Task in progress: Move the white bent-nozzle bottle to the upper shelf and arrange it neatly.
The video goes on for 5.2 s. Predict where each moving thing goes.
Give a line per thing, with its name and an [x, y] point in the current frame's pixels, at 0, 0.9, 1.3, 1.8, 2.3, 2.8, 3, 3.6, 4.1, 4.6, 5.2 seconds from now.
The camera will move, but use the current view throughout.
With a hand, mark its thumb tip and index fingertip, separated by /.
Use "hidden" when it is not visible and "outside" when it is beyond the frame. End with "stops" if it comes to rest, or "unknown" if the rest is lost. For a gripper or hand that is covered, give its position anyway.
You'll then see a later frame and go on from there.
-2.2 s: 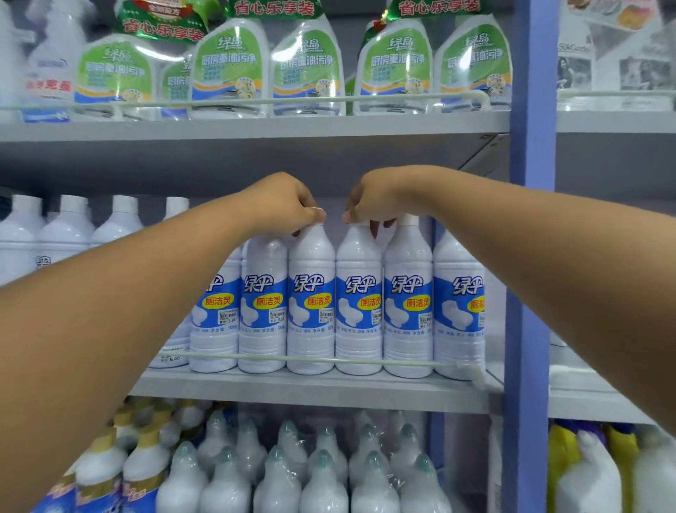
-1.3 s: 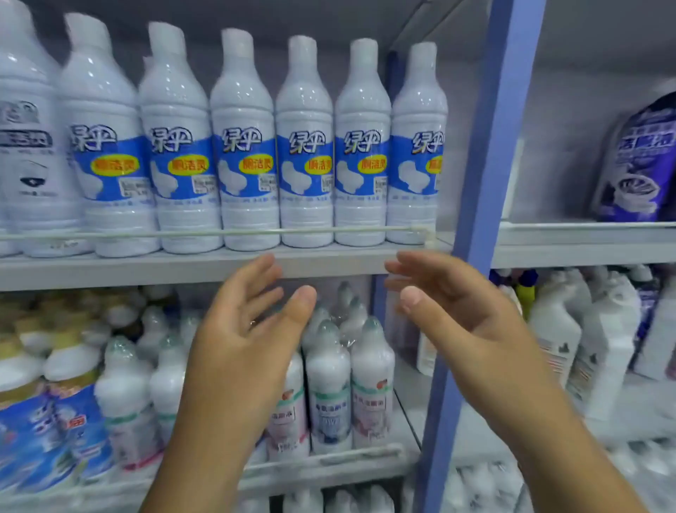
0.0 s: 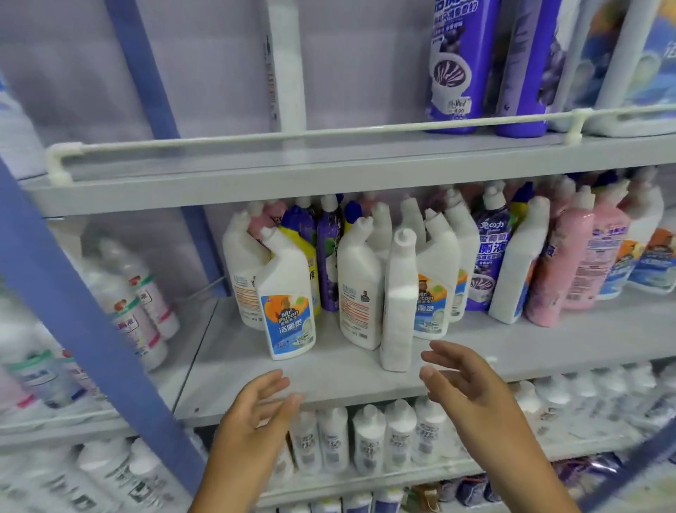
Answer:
white bent-nozzle cleaner bottle: [285, 298] [295, 305] [326, 334] [392, 265] outside [202, 58] [199, 55] [209, 56] [212, 59] [213, 59] [221, 52]
white bent-nozzle cleaner bottle: [399, 305] [405, 304] [416, 326] [437, 200] outside [367, 40] [366, 44] [360, 38] [347, 27] stops
left hand: [296, 398]/[286, 375] [306, 320]/[289, 305] [336, 358]/[320, 339] [459, 295]/[373, 237] outside [218, 47]/[201, 45] [216, 67]/[201, 64] [217, 4]/outside [215, 6]/outside [213, 6]/outside [226, 5]/outside
right hand: [426, 367]/[429, 344] [387, 324]/[401, 303] [408, 354]/[418, 324] unknown

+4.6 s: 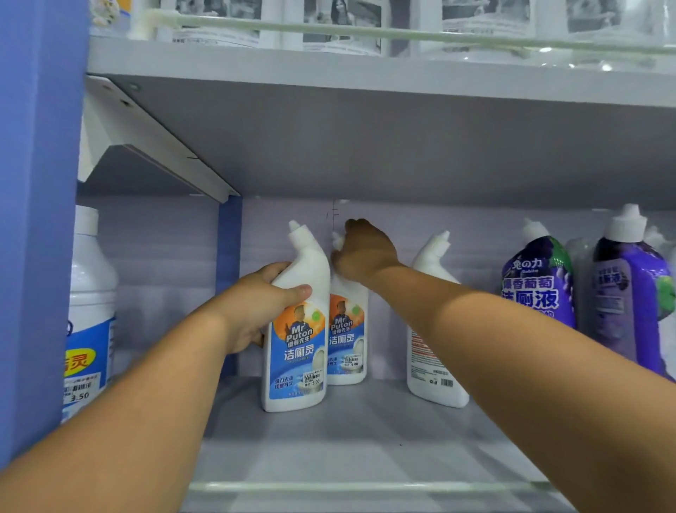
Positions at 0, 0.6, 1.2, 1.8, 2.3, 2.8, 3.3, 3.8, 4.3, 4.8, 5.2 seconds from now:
white bent-nozzle cleaner bottle: [297, 326] [310, 325] [347, 324] [348, 323] [348, 322] [349, 322] [355, 323] [475, 372] stops
white bent-nozzle cleaner bottle: [435, 344] [435, 344] [452, 328] [418, 325] [398, 320] [399, 319] [470, 345] stops
white bent-nozzle cleaner bottle: [346, 317] [360, 317] stops
purple grape cleaner bottle: [538, 291] [538, 291] [538, 291] [538, 291] [538, 291] [538, 291] [538, 291] [538, 291] [523, 332] outside hidden
purple grape cleaner bottle: [628, 301] [628, 301] [628, 301] [628, 301] [628, 301] [628, 301] [628, 301] [628, 301] [610, 336] outside outside
left hand: [309, 289]/[302, 270] [321, 291]/[319, 272] [342, 304]/[334, 278] [343, 306]/[341, 280] [343, 309]/[339, 284] [348, 317]/[338, 288] [351, 311]/[319, 283] [621, 295]/[520, 252] [562, 303]/[483, 242] outside unknown
right hand: [337, 252]/[346, 235] [419, 216]/[431, 225] [417, 295]/[444, 277] [410, 255]/[415, 259] [388, 255]/[402, 250] [391, 256]/[403, 255] [415, 263]/[432, 255] [639, 288]/outside [602, 329]/[617, 307] outside unknown

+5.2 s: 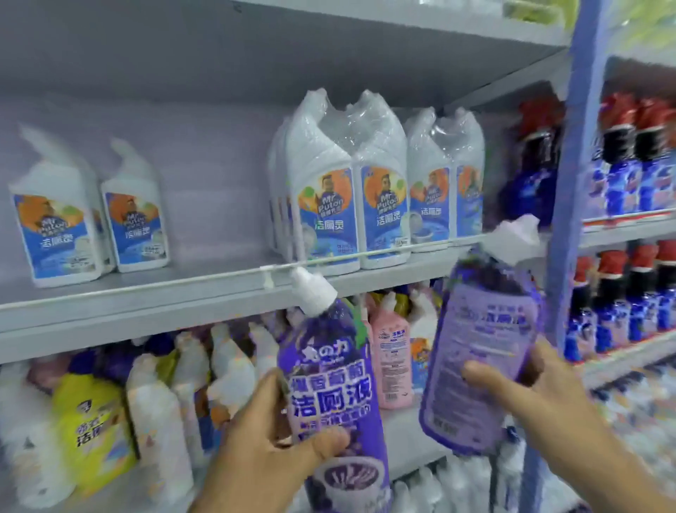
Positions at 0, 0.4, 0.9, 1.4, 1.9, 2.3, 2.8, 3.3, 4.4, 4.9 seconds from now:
purple grape cleaner bottle: [336, 407] [361, 393] [354, 393] stops
purple grape cleaner bottle: [364, 294] [415, 378] [399, 366] [367, 378] stops
white bent-nozzle cleaner bottle: [232, 391] [232, 391] [232, 391] [242, 411] [231, 428] [218, 443] [215, 444] [196, 468] outside [12, 226]
white bent-nozzle cleaner bottle: [325, 364] [325, 364] [325, 364] [325, 364] [325, 383] [293, 408] [278, 419] [266, 432] [91, 122] [129, 213]
left hand: [370, 475]/[339, 380] [371, 405]/[351, 382] [338, 414]/[333, 399] [260, 372]/[227, 353] [247, 399]/[226, 375] [232, 420]/[209, 384] [230, 442]/[211, 427] [213, 489]/[192, 468] outside [19, 244]/[14, 232]

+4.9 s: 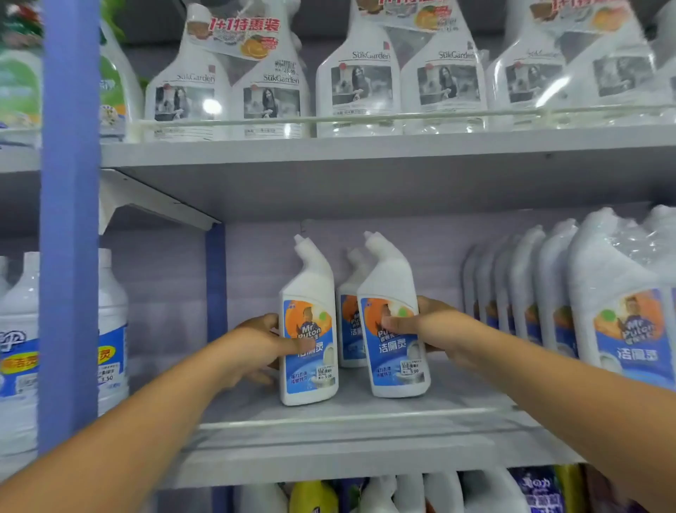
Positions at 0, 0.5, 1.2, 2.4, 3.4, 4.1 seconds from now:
white bent-nozzle cleaner bottle: [308, 330] [313, 324] [314, 323] [310, 321] [321, 308] [321, 308]
white bent-nozzle cleaner bottle: [393, 323] [365, 318] [360, 315] stops
white bent-nozzle cleaner bottle: [377, 497] [377, 497] [377, 497] [377, 497] outside outside
left hand: [317, 348]/[303, 334] [314, 348]/[311, 330] [317, 324]/[299, 311] [310, 332]/[294, 324] outside/[371, 474] outside
right hand: [377, 324]/[383, 315] [363, 329]/[367, 315] [359, 335]/[359, 327] [364, 324]/[372, 323] [488, 494]/[496, 472] outside

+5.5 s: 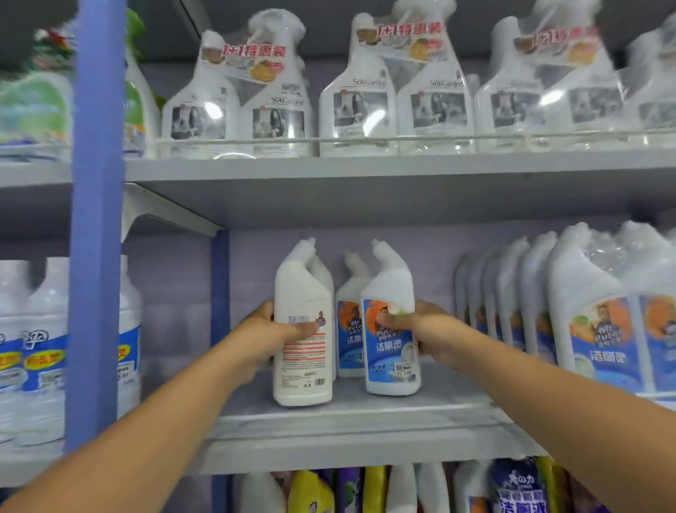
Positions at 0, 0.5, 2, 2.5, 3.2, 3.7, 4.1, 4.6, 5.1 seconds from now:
white bent-nozzle cleaner bottle: [390, 326] [360, 324] stops
white bent-nozzle cleaner bottle: [401, 489] [401, 489] [401, 489] [401, 489] [401, 489] [401, 489] [401, 489] outside outside
white bent-nozzle cleaner bottle: [432, 489] [432, 489] [432, 489] [432, 489] [432, 489] [432, 489] [432, 489] outside outside
left hand: [318, 331]/[303, 311] [318, 326]/[300, 307] [323, 328]/[310, 283] [312, 347]/[301, 292] [308, 336]/[280, 324] [387, 420]/[354, 385] outside outside outside
right hand: [372, 321]/[380, 314] [355, 331]/[357, 324] [361, 338]/[362, 326] [359, 337]/[359, 329] [372, 336]/[390, 327] [509, 408]/[487, 380] outside outside/[441, 501] outside

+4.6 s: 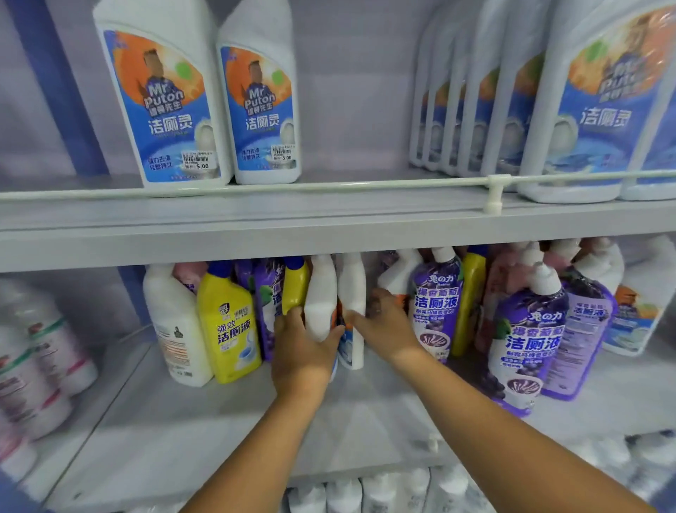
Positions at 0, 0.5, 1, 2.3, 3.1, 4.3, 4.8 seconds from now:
white bent-nozzle cleaner bottle: [321, 312] [301, 337] [270, 376] outside [154, 90] [168, 83] [169, 82]
white bent-nozzle cleaner bottle: [352, 312] [358, 323] [365, 366] outside [270, 84] [264, 82] [263, 81]
left hand: [344, 324]/[313, 318] [309, 348]/[291, 333] [286, 384]/[264, 366] unknown
right hand: [348, 314]/[361, 300] [355, 324]/[362, 309] [356, 381]/[363, 356] outside [261, 72]/[272, 76] [259, 112]/[266, 112] [264, 120]/[285, 120]

